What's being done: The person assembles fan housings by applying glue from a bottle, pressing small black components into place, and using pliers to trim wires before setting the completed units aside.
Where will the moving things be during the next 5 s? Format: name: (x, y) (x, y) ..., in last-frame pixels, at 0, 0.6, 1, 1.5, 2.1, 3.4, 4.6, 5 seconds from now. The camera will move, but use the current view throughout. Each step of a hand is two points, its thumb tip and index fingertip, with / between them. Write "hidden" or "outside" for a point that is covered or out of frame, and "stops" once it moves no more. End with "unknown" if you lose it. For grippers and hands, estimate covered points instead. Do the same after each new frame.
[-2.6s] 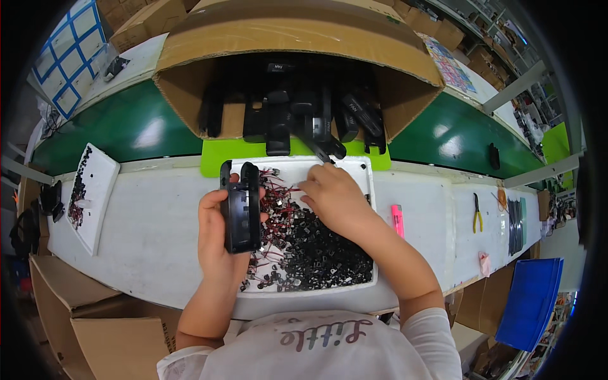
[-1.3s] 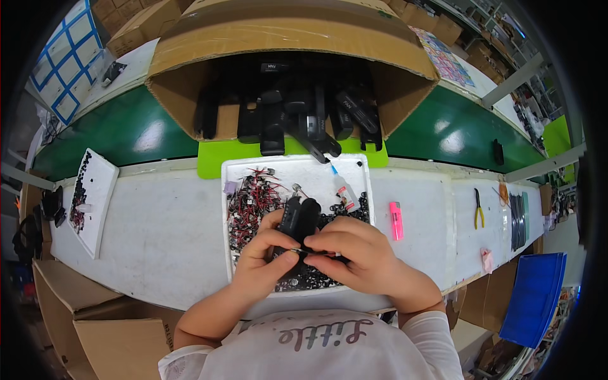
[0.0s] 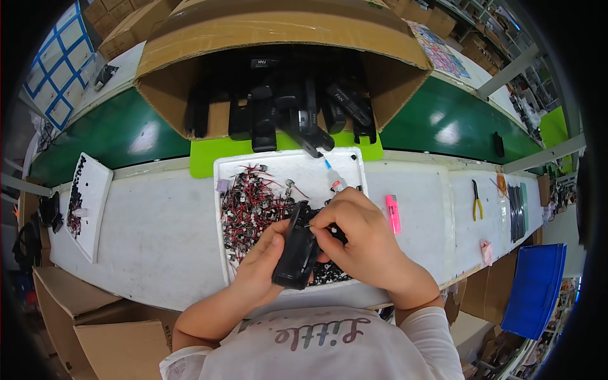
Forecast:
black fan housing: (297, 247) (299, 255) (301, 259) (301, 255) (302, 249) (296, 259) (293, 275) (290, 274)
yellow-handled pliers: (477, 199) (477, 199) (477, 199) (477, 199) (477, 199) (475, 200) (380, 232) (360, 242)
small wired component: (308, 226) (313, 231) (314, 240) (313, 238) hidden (305, 246) (309, 263) (306, 258)
left hand: (272, 232)/(299, 221) (272, 240)/(303, 233) (273, 252)/(303, 234) (280, 252)/(297, 231) (288, 249)/(297, 227) (268, 243)/(309, 234) (270, 254)/(307, 243) (269, 250)/(308, 245)
right hand: (321, 232)/(322, 226) (329, 237)/(341, 236) (328, 244)/(341, 247) (326, 244)/(328, 243) (323, 245)/(319, 242) (470, 205)/(474, 205) (410, 245)/(411, 235) (403, 258)/(397, 247)

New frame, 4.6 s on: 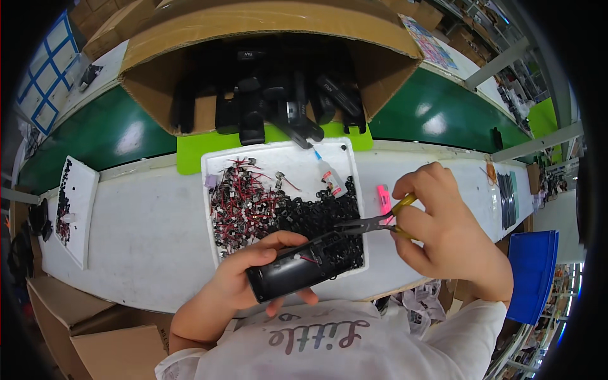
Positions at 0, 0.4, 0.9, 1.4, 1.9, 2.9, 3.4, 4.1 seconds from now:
black fan housing: (290, 271) (290, 270) (300, 275) (299, 273) (302, 274) (303, 272) (296, 274) (307, 278)
yellow-handled pliers: (378, 222) (359, 233) (360, 236) (361, 236) (356, 237) (352, 240) (354, 242) (345, 251)
small wired component: (306, 257) (302, 252) (313, 263) (314, 262) (315, 264) (318, 262) (315, 263) (322, 271)
left hand: (266, 249)/(303, 237) (264, 245)/(303, 239) (276, 256)/(306, 241) (277, 256)/(305, 240) (278, 257)/(307, 241) (282, 259)/(308, 239) (278, 256)/(306, 237) (287, 264)/(312, 246)
right hand: (408, 234)/(409, 224) (402, 247)/(396, 237) (398, 252)/(394, 241) (405, 255)/(399, 245) (394, 253)/(392, 243) (400, 240)/(389, 223) (402, 237)/(381, 214) (385, 245)/(383, 235)

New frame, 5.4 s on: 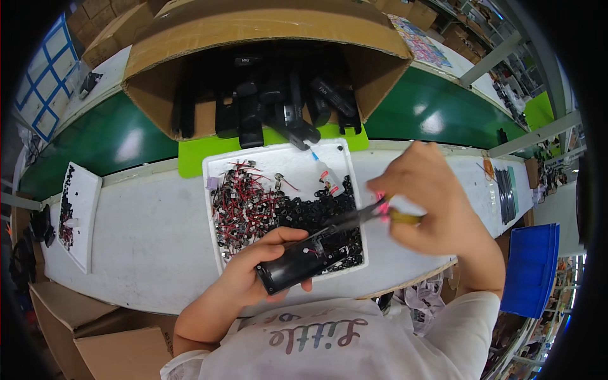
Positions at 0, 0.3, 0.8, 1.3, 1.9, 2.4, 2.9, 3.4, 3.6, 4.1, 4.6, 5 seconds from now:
black fan housing: (296, 263) (302, 260) (336, 213) (413, 118) (431, 115) stops
black fan housing: (226, 118) (226, 118) (226, 118) (226, 118) (212, 121) (238, 173) (260, 194) (285, 219) (289, 225) (294, 229) (298, 228) (308, 240)
yellow-handled pliers: (371, 213) (428, 169) (422, 179) stops
glue bottle with blue tip: (327, 176) (327, 176) (327, 176) (327, 176) (327, 176) (351, 175) (376, 162) stops
small black component: hidden hidden hidden hidden hidden hidden hidden (309, 191) (312, 191) (309, 211) (311, 217) (306, 231)
left hand: (276, 248)/(305, 232) (274, 250)/(305, 230) (305, 241)/(301, 200) (236, 123)/(215, 105) (226, 116)/(221, 117) (209, 161)/(242, 157) (239, 192)/(261, 178) (267, 222)/(280, 198) (278, 226)/(289, 202) (287, 231)/(294, 199) (300, 250)/(292, 208) (316, 269)/(303, 225)
right hand: (399, 209)/(382, 187) (426, 181)/(428, 170) (330, 278)/(325, 266) (409, 139)/(410, 133) (329, 198)/(327, 182) (356, 186)/(357, 165) (371, 172)/(379, 155) (317, 200)/(318, 189) (321, 195)/(322, 191) (319, 213)/(316, 205) (319, 223)/(323, 212) (313, 234)/(317, 227)

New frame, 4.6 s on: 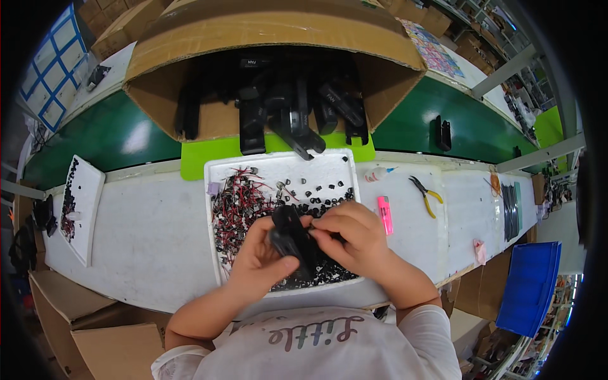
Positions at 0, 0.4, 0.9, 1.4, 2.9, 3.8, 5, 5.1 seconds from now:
black fan housing: (294, 242) (304, 254) (301, 258) (294, 250) (300, 258) hidden (276, 251) (280, 256)
glue bottle with blue tip: (376, 175) (376, 175) (376, 175) (375, 170) (367, 241) (364, 243) (339, 180) (342, 178)
small black component: (309, 230) (303, 245) hidden hidden hidden hidden hidden hidden
left hand: (295, 263)/(289, 220) (310, 282)/(299, 238) (303, 282)/(296, 232) (286, 257)/(287, 216) (295, 262)/(300, 227) unknown
right hand: (316, 235)/(321, 226) (309, 248)/(313, 241) (362, 229)/(371, 223) (360, 186)/(362, 161) (345, 242)/(345, 230) (344, 248)/(339, 231) (355, 184)/(336, 167) (347, 190)/(331, 174)

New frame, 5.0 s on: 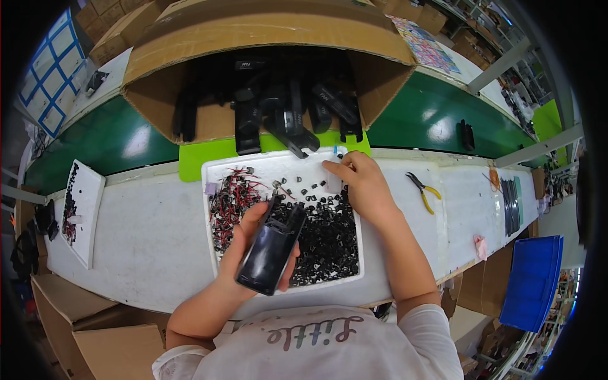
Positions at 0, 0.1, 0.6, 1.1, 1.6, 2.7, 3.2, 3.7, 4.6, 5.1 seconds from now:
black fan housing: (271, 247) (275, 252) (293, 249) (241, 214) (272, 232) (270, 230) (275, 246) (291, 270) (292, 249) (272, 228)
small black component: hidden hidden hidden hidden (305, 222) (312, 240) (311, 246) (309, 244) hidden hidden
small black component: hidden hidden hidden hidden hidden hidden hidden hidden (314, 190) (311, 202)
left hand: (231, 228)/(265, 203) (230, 227)/(280, 206) (266, 224)/(298, 218) (238, 224)/(254, 207) (266, 240)/(289, 216) (250, 232)/(293, 222) (297, 277)/(292, 229) (313, 281)/(303, 239) (288, 252)/(292, 222) (281, 246)/(283, 216)
right hand: (351, 182)/(332, 166) (343, 188)/(326, 172) (316, 231)/(314, 225) (327, 219)/(326, 206) (317, 224)/(310, 212) (319, 243)/(319, 234) (320, 250)/(322, 242) (316, 241)/(329, 235) (321, 197)/(321, 188) (318, 189)/(316, 184)

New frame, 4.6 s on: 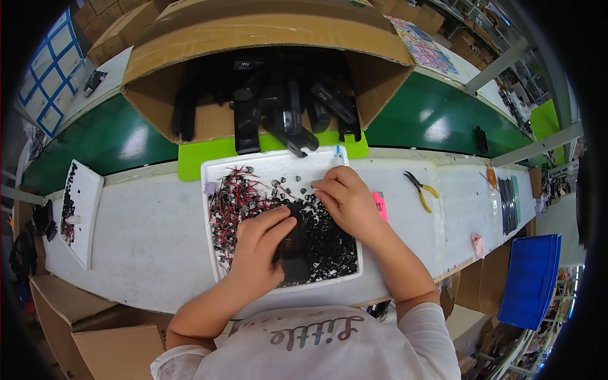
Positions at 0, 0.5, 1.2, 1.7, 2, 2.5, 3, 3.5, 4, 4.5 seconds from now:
black fan housing: (292, 247) (271, 226) (268, 226) (277, 255) (282, 258) (279, 254) (275, 252) (280, 265) stops
small black component: (313, 188) (309, 200) (304, 221) (301, 234) (301, 232) (306, 229) (303, 236) stops
left hand: (287, 250)/(291, 220) (281, 244)/(283, 215) (245, 225)/(289, 212) (303, 274)/(290, 227) (308, 273)/(293, 230) (304, 273)/(291, 227) (302, 271)/(289, 223) (308, 280)/(290, 236) stops
right hand: (320, 196)/(319, 187) (316, 187)/(315, 182) (312, 225)/(309, 215) (311, 239)/(313, 231) (309, 237)/(314, 230) (313, 235)/(312, 222) (313, 238)/(312, 232) (310, 240)/(315, 232) (308, 243)/(317, 234) (307, 241)/(314, 229)

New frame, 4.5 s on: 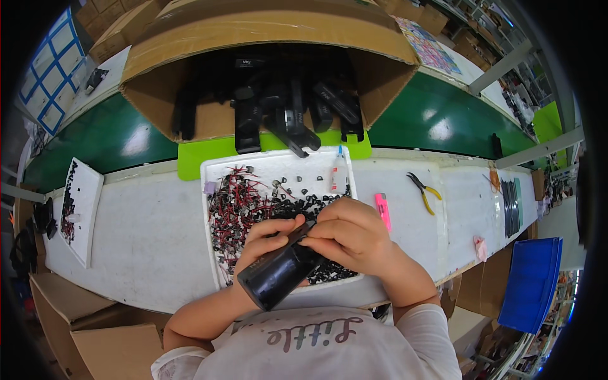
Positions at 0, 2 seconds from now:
black fan housing: (279, 270) (260, 216)
left hand: (311, 282)/(288, 242) (257, 226)/(272, 201)
right hand: (308, 244)/(315, 232) (311, 187)/(312, 180)

